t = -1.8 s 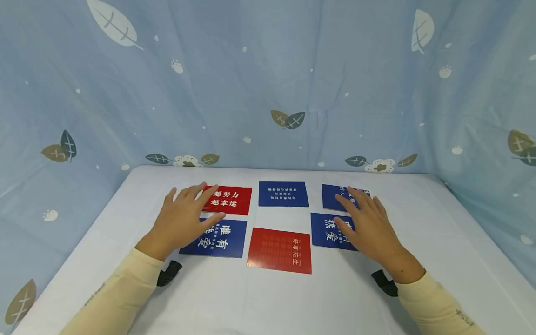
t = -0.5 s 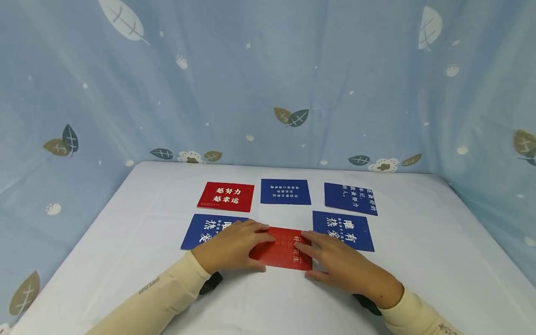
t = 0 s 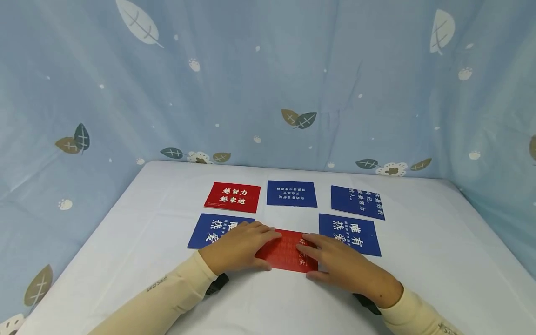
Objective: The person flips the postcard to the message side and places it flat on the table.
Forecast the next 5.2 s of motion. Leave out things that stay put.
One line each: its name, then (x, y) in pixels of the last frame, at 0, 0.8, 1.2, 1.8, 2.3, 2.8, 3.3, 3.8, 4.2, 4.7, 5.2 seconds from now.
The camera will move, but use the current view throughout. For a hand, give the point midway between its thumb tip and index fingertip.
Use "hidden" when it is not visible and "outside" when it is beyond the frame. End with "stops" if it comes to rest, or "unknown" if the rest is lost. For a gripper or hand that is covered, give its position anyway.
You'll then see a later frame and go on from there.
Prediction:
red postcard with small lettering and white back: (287, 250) (287, 250) (287, 246) (285, 241) (286, 239) (288, 237) (288, 236) (288, 234) (288, 236) stops
left hand: (274, 254) (271, 259) (271, 257) (262, 248) (263, 245) (263, 239) (262, 235) (267, 223) (267, 225) (265, 235) (267, 241)
right hand: (299, 265) (299, 267) (300, 262) (301, 253) (303, 250) (309, 245) (308, 237) (309, 229) (310, 235) (307, 249) (305, 255)

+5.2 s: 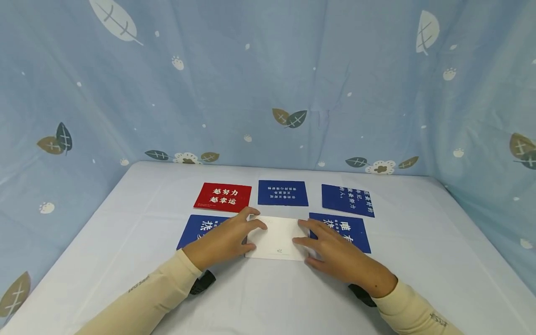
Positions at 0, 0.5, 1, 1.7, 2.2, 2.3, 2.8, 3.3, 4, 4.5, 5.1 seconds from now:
left hand: (259, 241) (259, 246) (259, 249) (313, 243) (324, 248) (324, 247) (322, 244) (323, 238) (325, 225) (325, 223) (328, 220)
right hand: (298, 254) (298, 256) (320, 247) (347, 246) (349, 248) (349, 247) (354, 245) (358, 238) (361, 231) stops

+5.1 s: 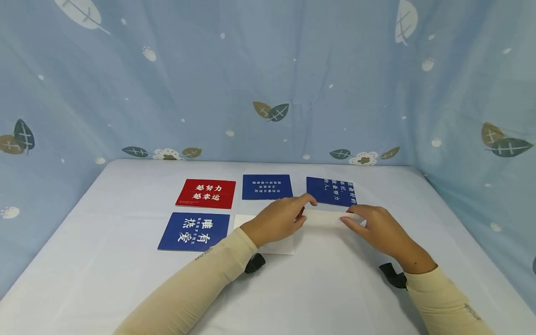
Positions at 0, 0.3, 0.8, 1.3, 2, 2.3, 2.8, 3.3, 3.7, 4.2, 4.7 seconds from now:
blue postcard with four large characters and white back: (327, 219) (328, 221) (331, 227) (330, 231) (331, 239) stops
left hand: (311, 214) (312, 212) (312, 219) (310, 226) (309, 243) (309, 243) (313, 244) (319, 217) (318, 205) stops
right hand: (343, 222) (342, 219) (339, 215) (337, 223) (339, 227) (341, 208) (341, 199) (340, 203) (341, 206) stops

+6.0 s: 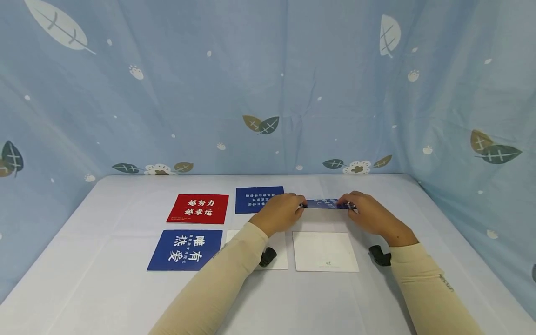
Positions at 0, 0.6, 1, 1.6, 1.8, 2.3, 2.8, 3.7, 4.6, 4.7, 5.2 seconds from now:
left hand: (304, 209) (303, 204) (302, 202) (301, 197) (301, 195) (301, 191) (303, 204) (305, 218) (299, 207) (292, 204) (256, 206)
right hand: (344, 209) (344, 204) (344, 202) (345, 197) (345, 194) (345, 190) (347, 196) (337, 215) (325, 223) stops

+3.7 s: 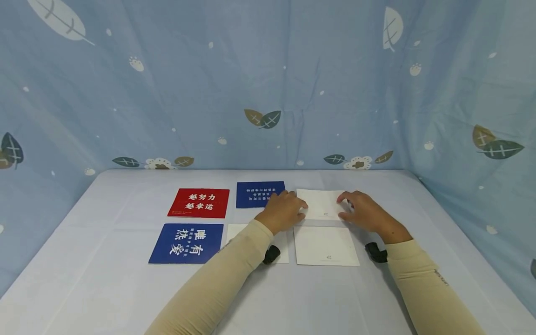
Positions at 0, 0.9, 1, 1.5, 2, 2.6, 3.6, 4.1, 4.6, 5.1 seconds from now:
left hand: (306, 214) (300, 202) (293, 199) (257, 201) (250, 207) (249, 212) (249, 211) (243, 210) (242, 206) (239, 206)
right hand: (338, 210) (326, 218) (326, 219) (326, 219) (320, 209) (281, 207) (281, 212) (281, 208) (283, 206) (287, 204)

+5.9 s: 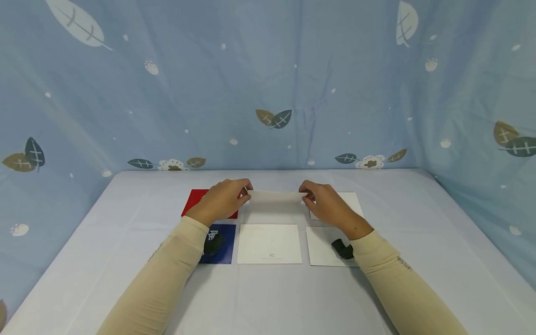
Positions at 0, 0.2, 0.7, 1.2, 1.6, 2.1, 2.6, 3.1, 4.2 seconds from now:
left hand: (249, 197) (249, 195) (250, 187) (251, 187) (254, 203) (254, 211) (255, 213) (256, 200) (198, 251)
right hand: (299, 197) (299, 196) (299, 189) (296, 192) (294, 202) (293, 214) stops

